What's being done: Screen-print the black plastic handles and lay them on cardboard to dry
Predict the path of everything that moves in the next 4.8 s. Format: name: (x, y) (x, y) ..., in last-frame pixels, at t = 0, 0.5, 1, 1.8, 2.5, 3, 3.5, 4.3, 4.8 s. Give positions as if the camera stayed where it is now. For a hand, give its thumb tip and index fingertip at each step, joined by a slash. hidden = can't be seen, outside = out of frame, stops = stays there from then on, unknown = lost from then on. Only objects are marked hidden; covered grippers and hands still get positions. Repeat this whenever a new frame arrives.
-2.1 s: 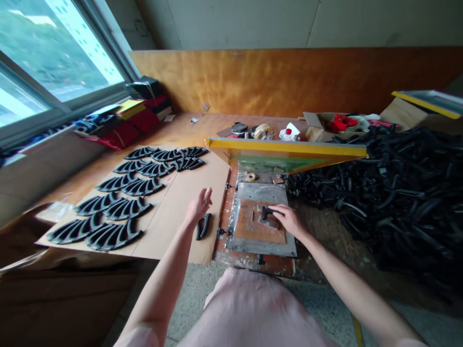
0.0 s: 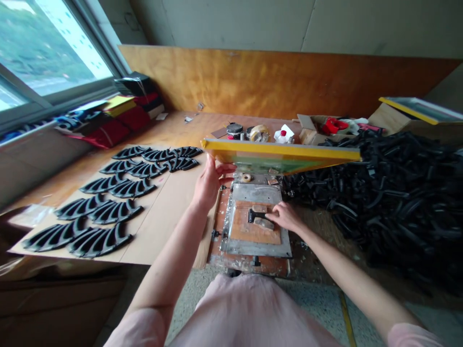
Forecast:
yellow-edged screen printing frame: (279, 158) (276, 157) (276, 157) (260, 214) (255, 216) (256, 218) (278, 159) (274, 158) (274, 158)
wooden squeegee: hidden hidden hidden (260, 180) (263, 213) (254, 193) hidden hidden hidden
black plastic handle: (258, 215) (210, 226) (183, 228) stops
black plastic handle: hidden hidden (320, 208) hidden hidden hidden (258, 216) hidden hidden
black plastic handle: hidden hidden hidden hidden hidden hidden hidden (339, 214) (263, 215)
left hand: (208, 154)/(225, 156) (222, 227)/(226, 235) (195, 233)/(189, 241) (216, 206)/(223, 204) (227, 223)/(227, 218) (226, 220)/(225, 213) (208, 161)/(222, 162) unknown
right hand: (269, 212)/(276, 212) (268, 224)/(270, 223) (322, 213)/(318, 206) (286, 201)/(280, 197) (262, 222)/(260, 225) (255, 199)/(252, 186) (267, 213)/(271, 212) (341, 218)/(339, 218) (268, 214)/(263, 211)

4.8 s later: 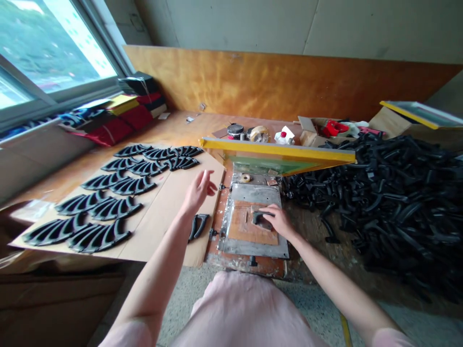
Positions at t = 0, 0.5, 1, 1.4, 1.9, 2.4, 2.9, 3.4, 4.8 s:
yellow-edged screen printing frame: (275, 158) (256, 215) (253, 215) (255, 216) (261, 210) (277, 160) stops
wooden squeegee: hidden (256, 183) (255, 213) (254, 226) (260, 165) stops
bunch of black plastic handles: (198, 227) (198, 227) (198, 227) (198, 227) (198, 227) (198, 227) (198, 227) (198, 227) (176, 173)
black plastic handle: (183, 228) (183, 228) (183, 228) (183, 228) (183, 228) (183, 228) (183, 228) (183, 228) (170, 173)
black plastic handle: hidden (175, 231) (175, 231) (175, 231) (175, 231) (175, 231) (175, 231) (175, 231) (164, 173)
black plastic handle: (261, 215) hidden hidden hidden hidden (256, 213) (162, 244) hidden (159, 175)
left hand: (208, 173)/(213, 177) (218, 213)/(223, 210) (226, 227)/(223, 217) (225, 227)/(223, 216) (211, 202)/(221, 203) (229, 184)/(234, 186) (177, 237)/(184, 243) unknown
right hand: (266, 214)/(261, 211) (289, 198)/(284, 194) (259, 217)/(254, 218) (260, 226)/(253, 226) (287, 171)/(287, 168) (262, 217)/(265, 217) (310, 217)/(312, 211) (288, 209)/(285, 202) unknown

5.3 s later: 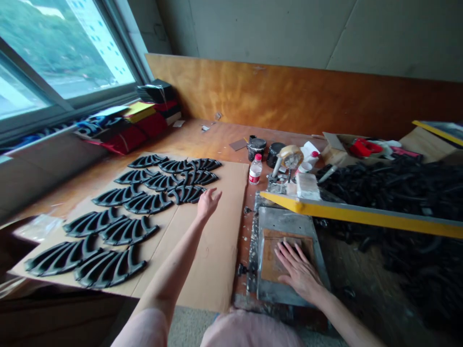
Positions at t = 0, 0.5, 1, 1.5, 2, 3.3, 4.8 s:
yellow-edged screen printing frame: (354, 207) (303, 244) (292, 253) (295, 255) (330, 260) (382, 218) (382, 218)
wooden squeegee: (307, 186) (307, 186) (296, 243) (297, 271) (299, 204) (299, 204) hidden
black plastic handle: (288, 246) hidden hidden hidden hidden (212, 254) (226, 273)
black plastic handle: hidden hidden hidden hidden hidden (339, 224) (301, 261)
left hand: (222, 193)/(218, 189) (267, 242)/(269, 241) (260, 264)/(254, 251) (261, 264)/(254, 252) (263, 242)/(266, 239) (220, 268)/(219, 259) (246, 221)/(244, 219)
right hand: (282, 272)/(275, 251) (345, 237)/(333, 232) (295, 248)/(293, 247) (301, 269)/(295, 269) (335, 212)/(330, 208) (328, 229)/(324, 217) (294, 258)/(286, 246)

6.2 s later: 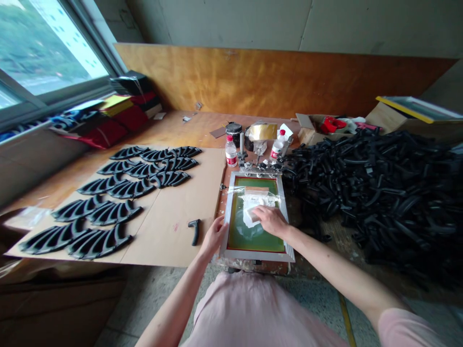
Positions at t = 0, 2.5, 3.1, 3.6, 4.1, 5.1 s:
yellow-edged screen printing frame: (256, 215) (261, 214) (256, 215) (256, 215) (273, 180) (284, 158)
wooden squeegee: (255, 214) (259, 179) (258, 221) (258, 218) (261, 160) (261, 160)
left hand: (228, 223)/(227, 217) (219, 206)/(225, 204) (228, 222)/(226, 215) (229, 221)/(227, 216) (214, 170)/(224, 169) unknown
right hand: (261, 217)/(255, 217) (289, 197)/(285, 195) (264, 220)/(260, 222) (258, 223)/(253, 219) (284, 187)/(286, 191) (303, 220)/(293, 218)

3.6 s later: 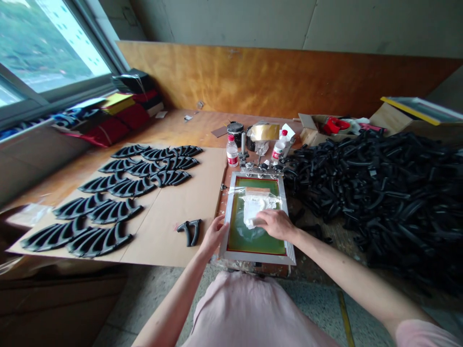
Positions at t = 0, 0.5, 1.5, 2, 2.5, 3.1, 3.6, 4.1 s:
yellow-edged screen printing frame: (257, 216) (274, 181) (285, 159) (285, 159) (262, 214) (256, 216) (257, 216) (278, 174)
wooden squeegee: (259, 220) (262, 161) (262, 161) (262, 161) (262, 161) (257, 222) (258, 214) (260, 185)
black plastic handle: hidden (261, 216) hidden hidden (180, 234) stops
black plastic handle: hidden hidden (299, 221) (258, 217) hidden hidden hidden (172, 240)
left hand: (229, 223)/(227, 217) (215, 171)/(225, 170) unknown
right hand: (259, 224)/(253, 221) (286, 189)/(287, 192) (303, 222)/(294, 219) (262, 218)/(259, 215) unknown

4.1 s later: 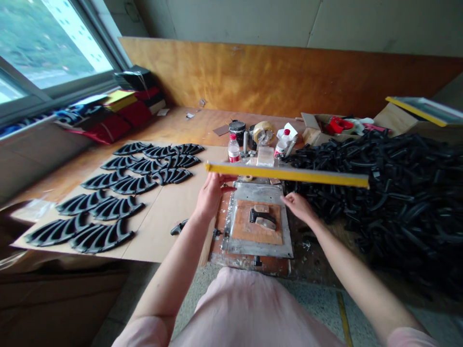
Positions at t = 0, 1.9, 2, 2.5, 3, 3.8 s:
yellow-edged screen printing frame: (281, 173) (263, 214) (260, 217) (258, 216) (259, 216) (288, 157)
wooden squeegee: (265, 157) (265, 157) (265, 157) (261, 227) (259, 206) hidden
left hand: (215, 166)/(227, 164) (220, 209)/(226, 207) (226, 221)/(225, 213) (228, 224)/(228, 219) (228, 223)/(227, 217) (244, 202)/(250, 207)

